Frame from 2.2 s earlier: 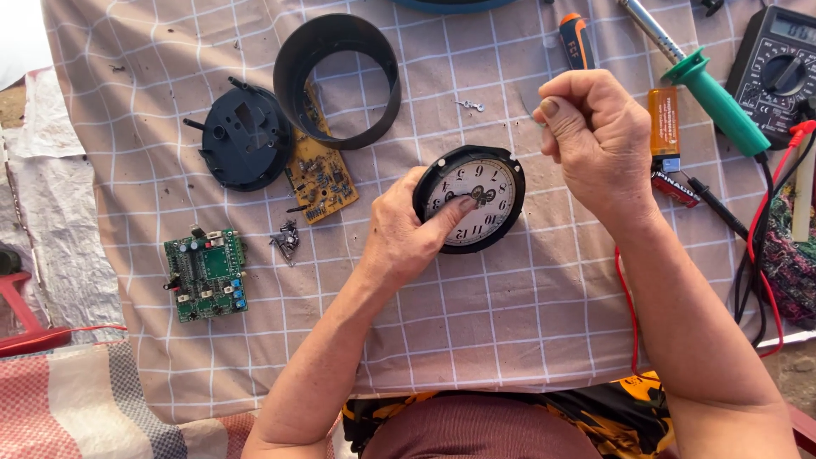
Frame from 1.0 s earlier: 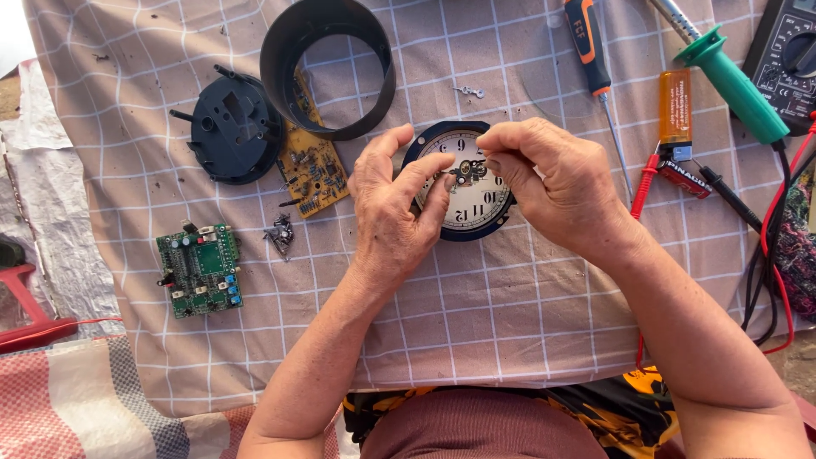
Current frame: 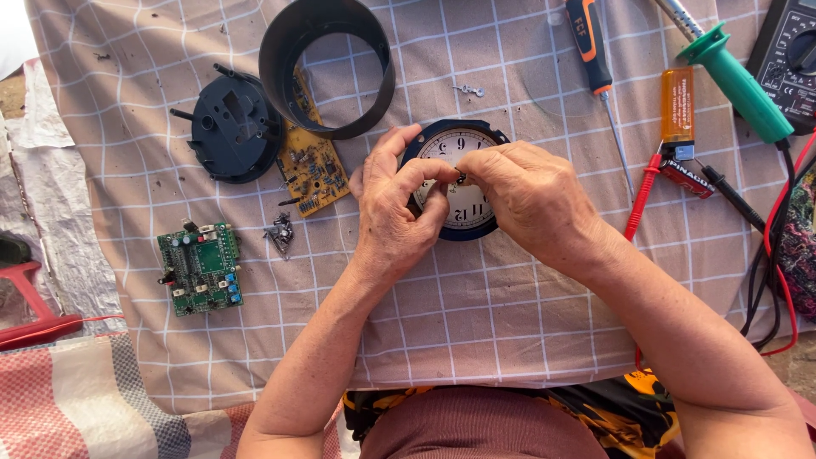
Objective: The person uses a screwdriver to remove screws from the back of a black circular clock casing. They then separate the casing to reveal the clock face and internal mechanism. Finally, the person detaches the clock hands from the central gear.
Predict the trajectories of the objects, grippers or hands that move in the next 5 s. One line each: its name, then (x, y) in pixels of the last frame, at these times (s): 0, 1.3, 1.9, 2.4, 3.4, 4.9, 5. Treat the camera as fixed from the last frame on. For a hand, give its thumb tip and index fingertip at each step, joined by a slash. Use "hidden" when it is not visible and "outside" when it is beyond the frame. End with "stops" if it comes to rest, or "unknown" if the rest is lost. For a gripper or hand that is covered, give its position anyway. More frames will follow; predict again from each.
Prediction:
left hand: (444, 186)/(451, 177) (452, 189)/(451, 183) (443, 196)/(453, 180) (444, 193)/(453, 178) (447, 191)/(449, 175) (454, 186)/(420, 126) (453, 186)/(418, 126)
right hand: (470, 170)/(459, 168) (483, 178)/(469, 180) (485, 189)/(462, 177) (486, 191)/(457, 184) (500, 202)/(461, 189) (503, 187)/(486, 177) (515, 169)/(514, 137)

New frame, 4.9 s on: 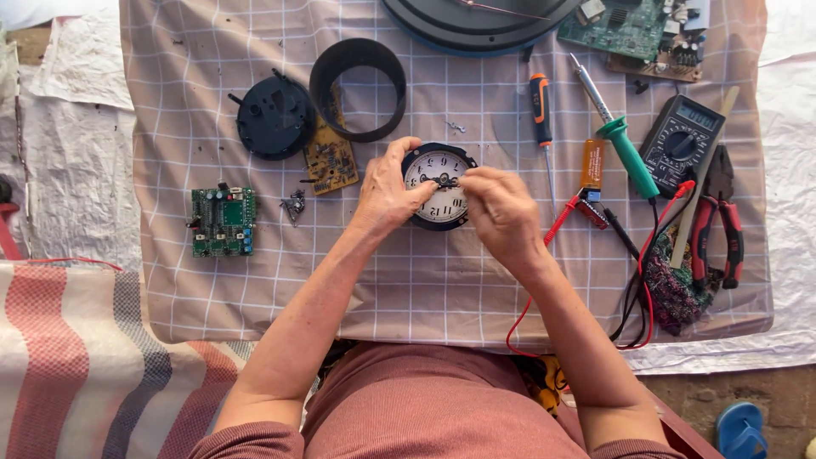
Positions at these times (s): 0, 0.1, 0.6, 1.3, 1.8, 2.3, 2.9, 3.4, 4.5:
right hand: (468, 192)/(458, 183) (478, 182)/(480, 160) (445, 188)/(466, 139) (447, 187)/(462, 143) (449, 185)/(461, 143) (449, 185)/(459, 145) (450, 187)/(459, 144) (449, 189)/(459, 145) (464, 155)/(470, 139)

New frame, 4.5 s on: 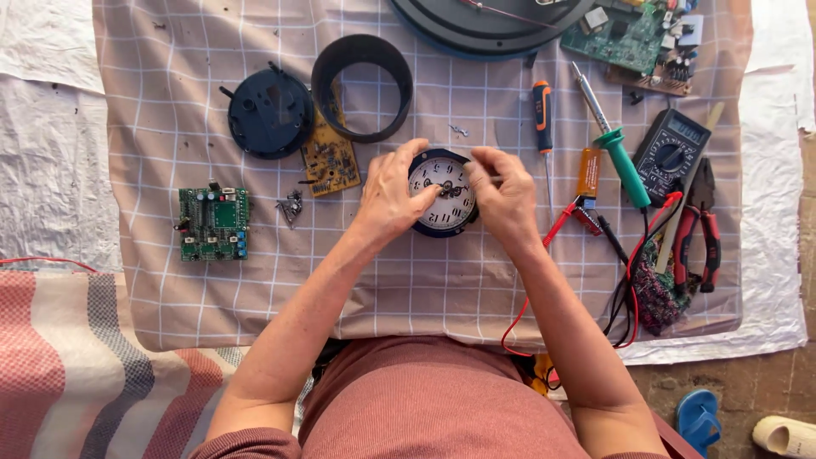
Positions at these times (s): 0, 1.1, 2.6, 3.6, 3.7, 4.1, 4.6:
small thin silvery clock hand: (459, 130) hidden (459, 236) (441, 215) stops
left hand: (436, 191)/(425, 142) (402, 222)/(395, 200) (408, 227)/(399, 207) (406, 215)/(399, 197) (409, 200)/(409, 182) (441, 191)/(431, 159) (445, 194)/(430, 161)
right hand: (469, 166)/(475, 151) (503, 140)/(504, 134) (464, 229)/(471, 224) (442, 215)/(445, 213) stops

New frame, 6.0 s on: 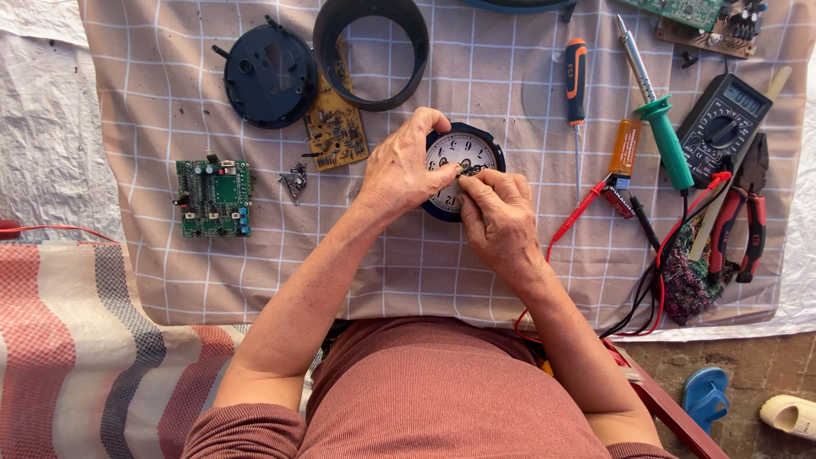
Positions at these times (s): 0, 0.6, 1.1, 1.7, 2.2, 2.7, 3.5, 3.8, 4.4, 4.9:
right hand: (462, 194)/(462, 180) (466, 191)/(460, 180) (471, 192)/(461, 179) (468, 192)/(463, 179) (471, 194)/(458, 178) (472, 197)/(459, 185) (473, 197)/(461, 183) stops

